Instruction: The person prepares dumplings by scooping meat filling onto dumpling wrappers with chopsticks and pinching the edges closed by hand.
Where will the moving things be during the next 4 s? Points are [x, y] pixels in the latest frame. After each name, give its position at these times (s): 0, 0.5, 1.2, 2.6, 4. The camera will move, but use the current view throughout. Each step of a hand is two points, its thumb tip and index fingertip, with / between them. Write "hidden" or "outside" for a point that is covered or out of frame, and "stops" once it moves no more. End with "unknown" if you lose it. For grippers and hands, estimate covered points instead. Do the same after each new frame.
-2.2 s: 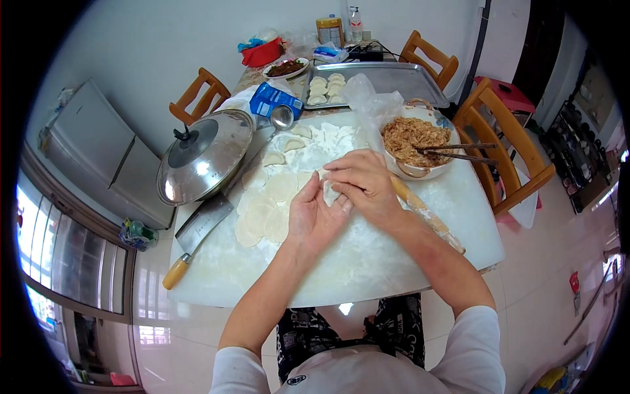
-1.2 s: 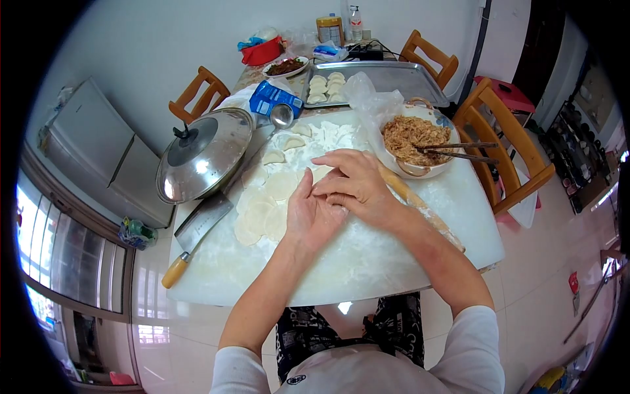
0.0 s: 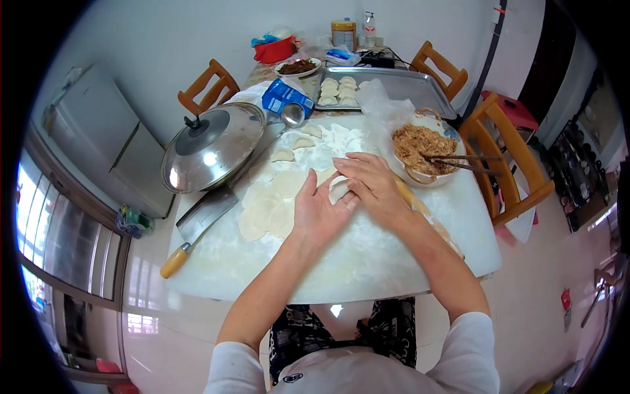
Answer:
crescent-shaped dumpling: [339, 188] [343, 180] [321, 147] stops
round dumpling wrapper: hidden hidden [350, 178] [340, 178] [339, 189]
left hand: [310, 170]/[347, 169] [321, 181]/[351, 182] [354, 194]/[366, 191] [350, 189]/[360, 189] [319, 176]/[335, 169]
right hand: [348, 185]/[339, 166] [340, 183]/[333, 172] [350, 159]/[347, 153] [354, 169]/[353, 165] [351, 152]/[344, 152]

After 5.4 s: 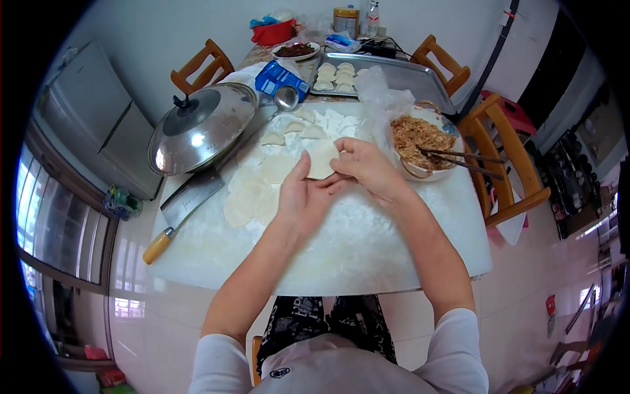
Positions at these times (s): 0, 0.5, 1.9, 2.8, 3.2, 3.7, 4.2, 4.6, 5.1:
round dumpling wrapper: [321, 160] [336, 179] [347, 189] [350, 187] [344, 177] [341, 178] [340, 177] [341, 183] [343, 184]
pair of dark chopsticks: [461, 161] [461, 161] [456, 142] [464, 164] [420, 185] [423, 208] [400, 228] [481, 158] [469, 145]
left hand: [303, 152]/[335, 154] [329, 168]/[346, 164] [337, 172]/[357, 174] [328, 167]/[361, 168] [320, 162]/[352, 154] [316, 165]/[344, 158] [316, 165]/[344, 159] [318, 169]/[343, 164] [322, 169]/[347, 164]
right hand: [334, 158]/[327, 150] [443, 182]/[448, 190] [463, 125]/[450, 132] [497, 159]/[479, 157] [454, 179]/[437, 182] [454, 206]/[440, 204] [407, 246]/[410, 238] [498, 153]/[486, 152] [477, 134]/[467, 138]

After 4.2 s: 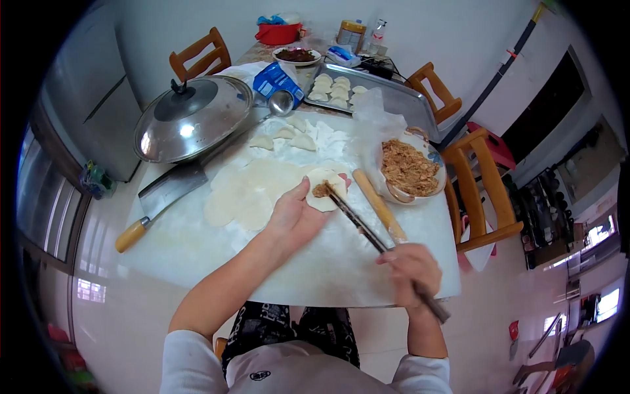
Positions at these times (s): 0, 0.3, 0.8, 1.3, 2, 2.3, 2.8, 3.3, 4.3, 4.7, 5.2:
round dumpling wrapper: [326, 191] [325, 197] [328, 198] [330, 199] [333, 200] [335, 198] [331, 195] [332, 196] [335, 201] stops
pair of dark chopsticks: [384, 248] [464, 191] [453, 177] [454, 180] [451, 182] [413, 191] [410, 208] [414, 210] [410, 218] [406, 208] [455, 186]
right hand: [388, 265]/[392, 259] [481, 188]/[469, 186] [463, 167]/[452, 170] [479, 176]/[464, 176] [485, 183]/[468, 181] [451, 186]/[434, 187] [445, 219]/[430, 210] [449, 204]/[432, 206] [445, 209]/[430, 210] [444, 198]/[427, 203] [487, 190]/[472, 185]

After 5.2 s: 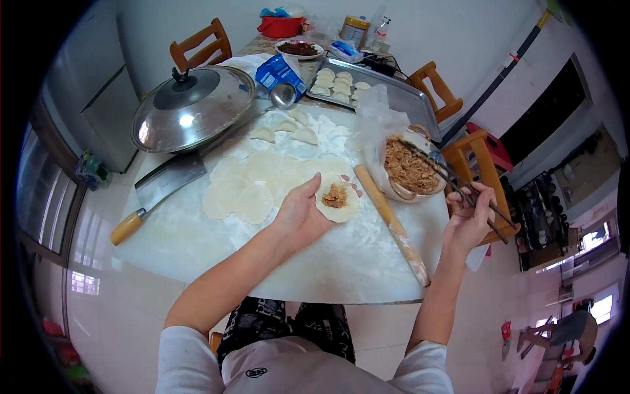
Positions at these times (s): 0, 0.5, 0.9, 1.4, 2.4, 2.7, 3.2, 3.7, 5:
round dumpling wrapper: [337, 199] [338, 198] [341, 202] [346, 195] [338, 186] [325, 163] [332, 169] [332, 176] [335, 185]
pair of dark chopsticks: [458, 185] [445, 190] stops
left hand: [318, 175]/[346, 179] [337, 184]/[348, 178] [334, 182]/[354, 180] [352, 188]/[363, 187] [351, 195]/[356, 176] [328, 164]/[332, 149] [337, 176]/[336, 154] [334, 172]/[341, 158] [323, 175]/[346, 163]
right hand: [489, 190]/[475, 185] [455, 190]/[462, 186] [366, 226]/[363, 220] [358, 208]/[363, 202] [358, 183]/[361, 180] [367, 159]/[361, 166] [347, 175]/[349, 168] [345, 184]/[349, 182] [344, 188]/[348, 174]

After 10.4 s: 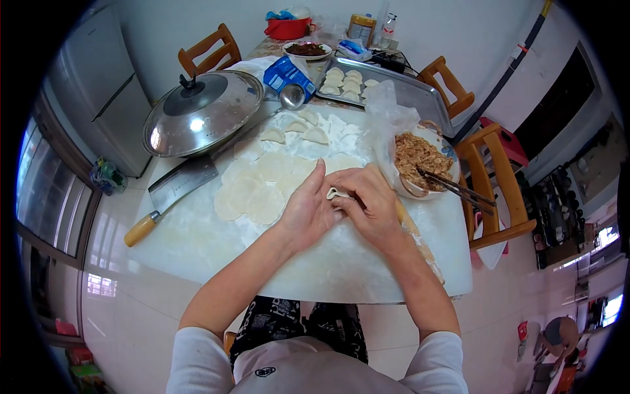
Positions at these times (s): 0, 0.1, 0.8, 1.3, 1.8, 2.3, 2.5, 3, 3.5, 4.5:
right hand: [341, 197]/[340, 184] [341, 198]/[339, 185] [348, 192]/[350, 186] [339, 199]/[340, 188] [339, 202]/[344, 193] [339, 203]/[348, 200] [341, 199]/[344, 194] [341, 202]/[342, 195] [339, 203]/[339, 194] [335, 207]/[330, 182]

